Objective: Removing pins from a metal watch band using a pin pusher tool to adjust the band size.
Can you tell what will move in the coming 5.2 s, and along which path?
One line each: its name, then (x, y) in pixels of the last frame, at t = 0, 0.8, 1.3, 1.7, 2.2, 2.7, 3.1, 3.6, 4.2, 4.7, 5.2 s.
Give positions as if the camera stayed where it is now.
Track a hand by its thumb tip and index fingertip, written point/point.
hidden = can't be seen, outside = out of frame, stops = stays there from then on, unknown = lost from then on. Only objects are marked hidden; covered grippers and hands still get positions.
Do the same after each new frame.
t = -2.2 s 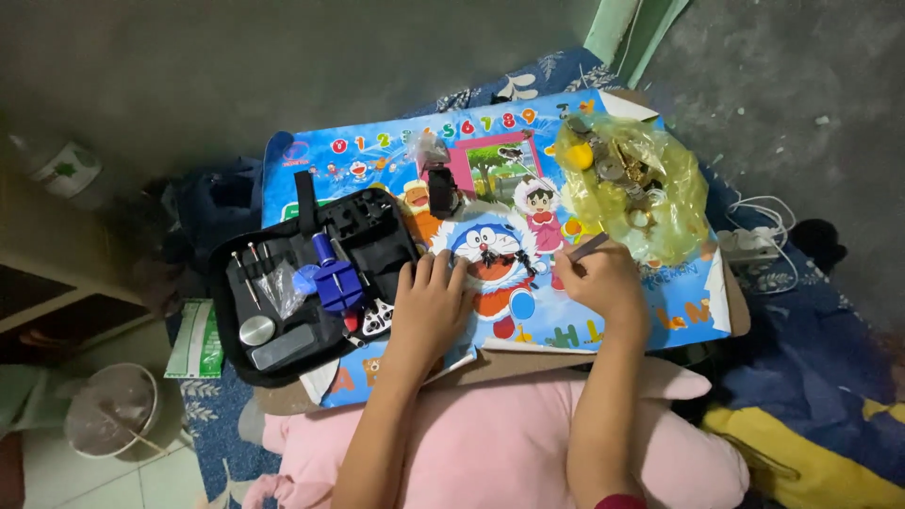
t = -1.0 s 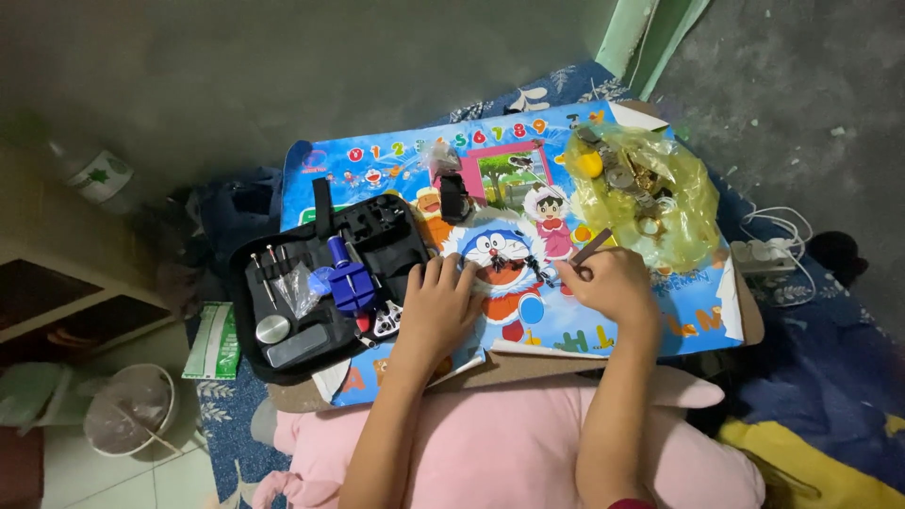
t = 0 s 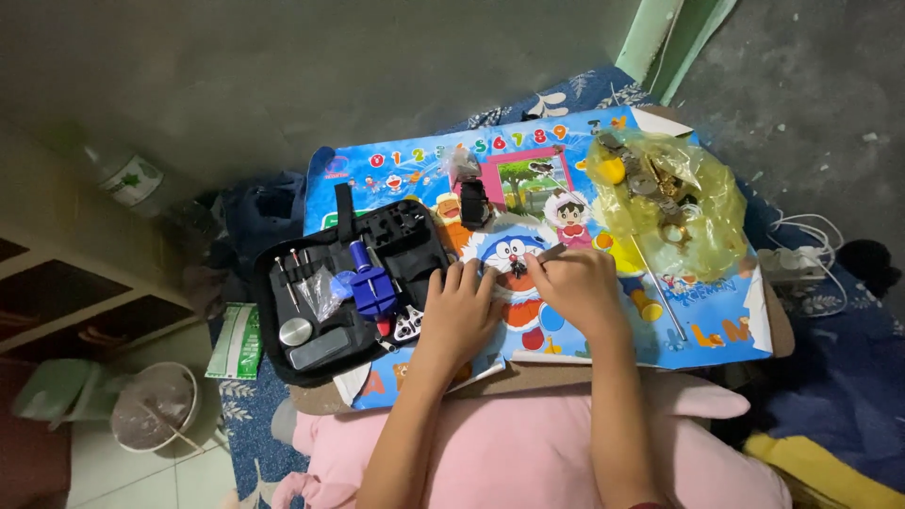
metal tweezers: (549, 254) (543, 251) (534, 255) (532, 257) (536, 260) (536, 257) (541, 251) (543, 249) (539, 252) (542, 251) (586, 246)
right hand: (530, 255)/(552, 286) (519, 258)/(544, 284) (511, 262)/(540, 293) (510, 262)/(538, 293) (513, 260)/(540, 294) (516, 256)/(540, 291) (521, 252)/(541, 290) (518, 252)/(545, 292) (511, 257)/(538, 297) (514, 256)/(538, 298) (553, 255)/(577, 293)

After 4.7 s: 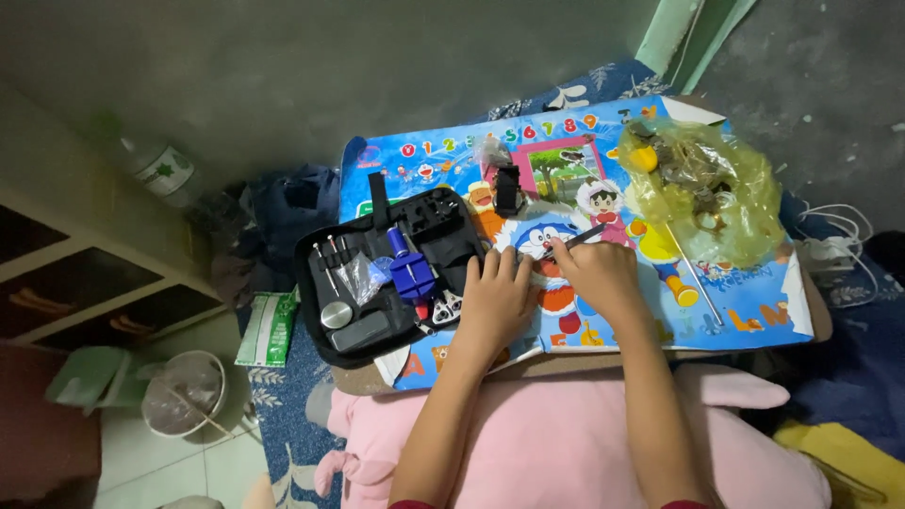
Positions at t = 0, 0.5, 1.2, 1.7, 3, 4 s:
metal tweezers: (583, 238) (626, 232) (627, 255) (651, 247) (636, 258) (621, 265)
right hand: (554, 243)/(578, 284) (593, 242)/(616, 280) (610, 258)/(629, 299) (626, 257)/(645, 302) (618, 263)/(639, 305) (603, 260)/(616, 294)

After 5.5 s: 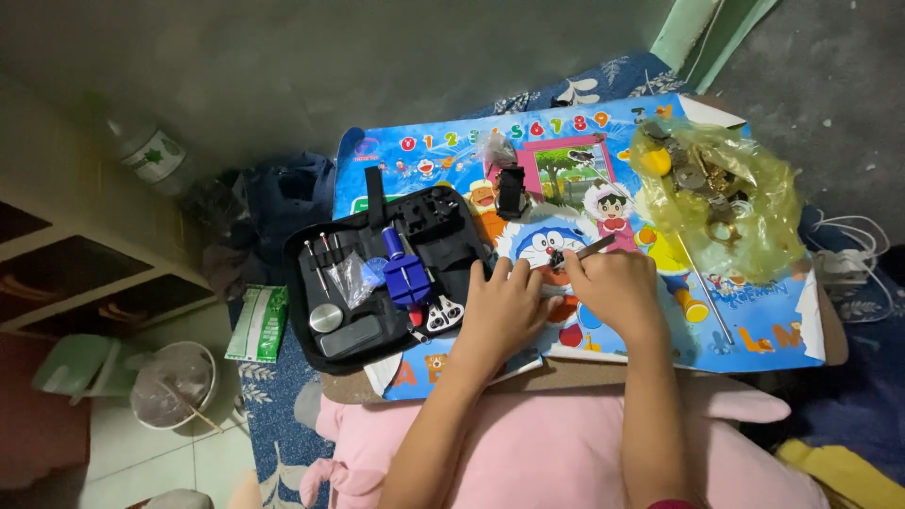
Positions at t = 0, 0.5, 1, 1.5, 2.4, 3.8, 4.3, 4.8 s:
metal tweezers: (593, 247) (584, 250) (593, 248) (594, 254) (594, 261) (591, 267) (608, 268) (600, 262)

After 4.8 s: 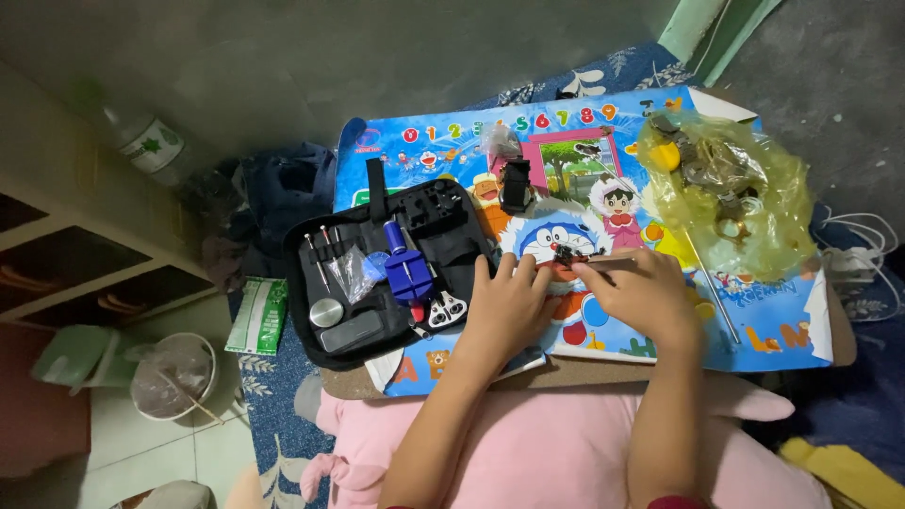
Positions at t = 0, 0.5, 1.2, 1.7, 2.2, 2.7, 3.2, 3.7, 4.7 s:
metal tweezers: (607, 259) (601, 259) (600, 260) (623, 261) (643, 262) (634, 265) (637, 256) (621, 250) (589, 261)
right hand: (580, 263)/(601, 293) (576, 262)/(594, 291) (573, 261)/(593, 294) (597, 258)/(614, 295) (618, 266)/(628, 296) (609, 264)/(615, 291) (616, 263)/(622, 297) (592, 255)/(606, 290) (576, 262)/(596, 296)

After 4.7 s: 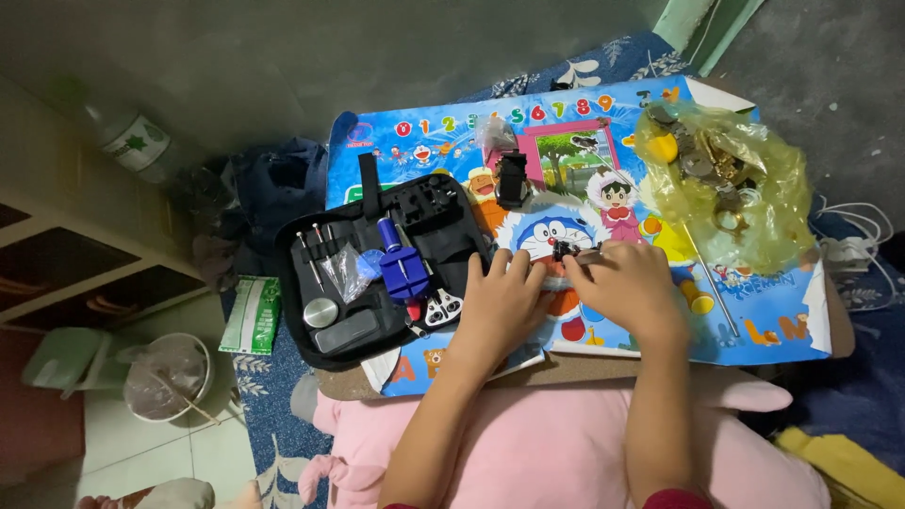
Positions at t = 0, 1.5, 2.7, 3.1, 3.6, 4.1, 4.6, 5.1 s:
metal tweezers: (587, 254) (604, 257) (630, 251) (629, 248) (626, 247) (611, 247) stops
right hand: (574, 256)/(594, 290) (588, 262)/(613, 306) (605, 259)/(624, 297) (605, 259)/(624, 298) (597, 254)/(613, 296) (583, 255)/(606, 296) stops

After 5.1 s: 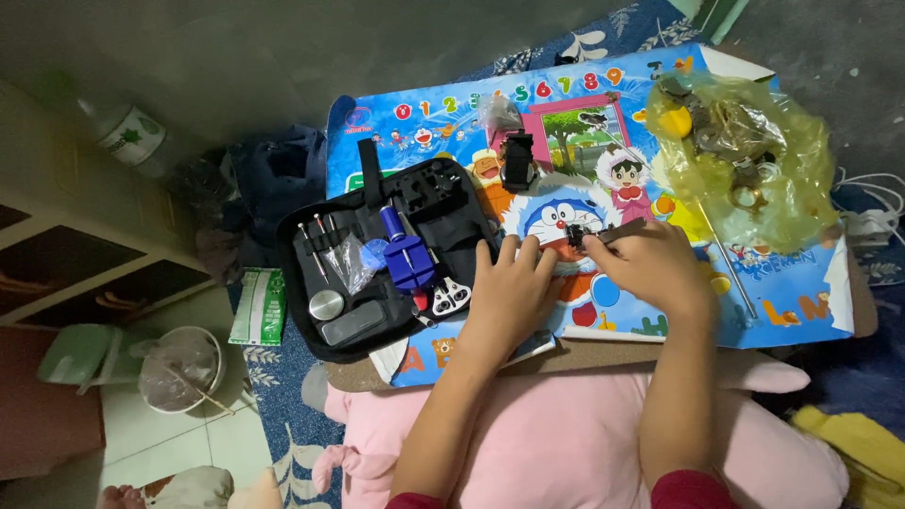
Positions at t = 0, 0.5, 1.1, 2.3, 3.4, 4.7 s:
metal tweezers: (621, 230) (623, 230) (653, 227) (662, 221) (624, 226) (624, 235)
right hand: (588, 241)/(612, 279) (591, 242)/(612, 279) (618, 235)/(649, 272) (633, 229)/(653, 268) (595, 235)/(615, 275) (597, 243)/(620, 277)

